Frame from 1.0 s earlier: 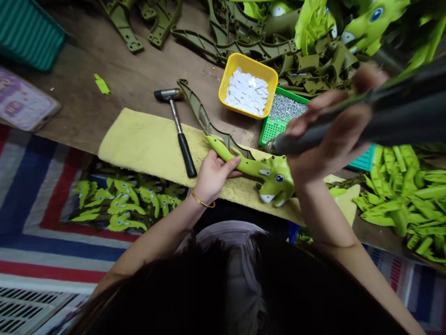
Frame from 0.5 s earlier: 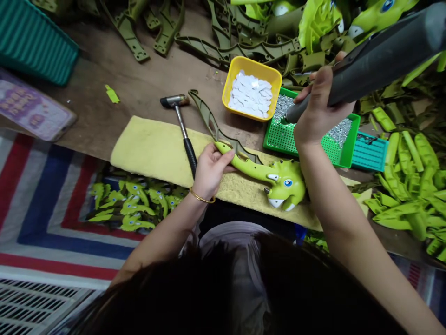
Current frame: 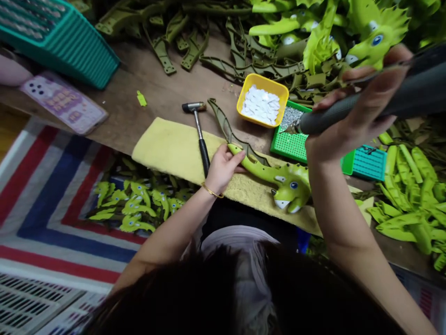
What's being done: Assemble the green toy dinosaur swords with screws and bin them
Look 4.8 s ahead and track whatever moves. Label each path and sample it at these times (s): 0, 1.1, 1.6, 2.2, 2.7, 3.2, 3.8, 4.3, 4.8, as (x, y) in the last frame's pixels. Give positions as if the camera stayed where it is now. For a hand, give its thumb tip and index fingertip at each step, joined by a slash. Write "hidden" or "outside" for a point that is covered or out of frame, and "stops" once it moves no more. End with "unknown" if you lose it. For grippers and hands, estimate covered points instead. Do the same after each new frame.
green toy dinosaur sword: (291, 186) (292, 190) (286, 199) (135, 223) (142, 213) (162, 170) (168, 157) (150, 176) (160, 190)
gray electric screwdriver: (376, 100) (431, 151) outside (363, 193) stops
small white plastic horn piece: hidden hidden hidden hidden hidden (248, 109) (178, 174) (168, 189) hidden
left hand: (250, 152)/(238, 150) (275, 190)/(281, 169) (270, 198)/(275, 175) (136, 265)/(114, 243) (147, 253)/(146, 232) (162, 203)/(163, 195) (171, 185)/(174, 179) (147, 204)/(144, 196) unknown
right hand: (371, 85)/(370, 59) (407, 129)/(386, 115) (437, 159)/(420, 151) (266, 110)/(266, 108) (252, 100)/(254, 98) (249, 116)/(241, 112) (178, 177)/(180, 174) (214, 164)/(212, 145) (222, 189)/(215, 165)

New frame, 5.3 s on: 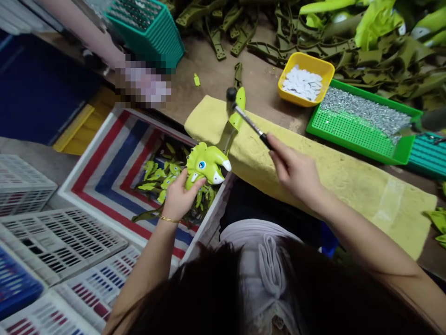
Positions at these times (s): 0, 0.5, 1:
small black-handled hammer: (255, 128) (264, 126) (243, 126)
right hand: (272, 156)/(266, 137) (274, 157)/(271, 139) (261, 167)/(249, 145)

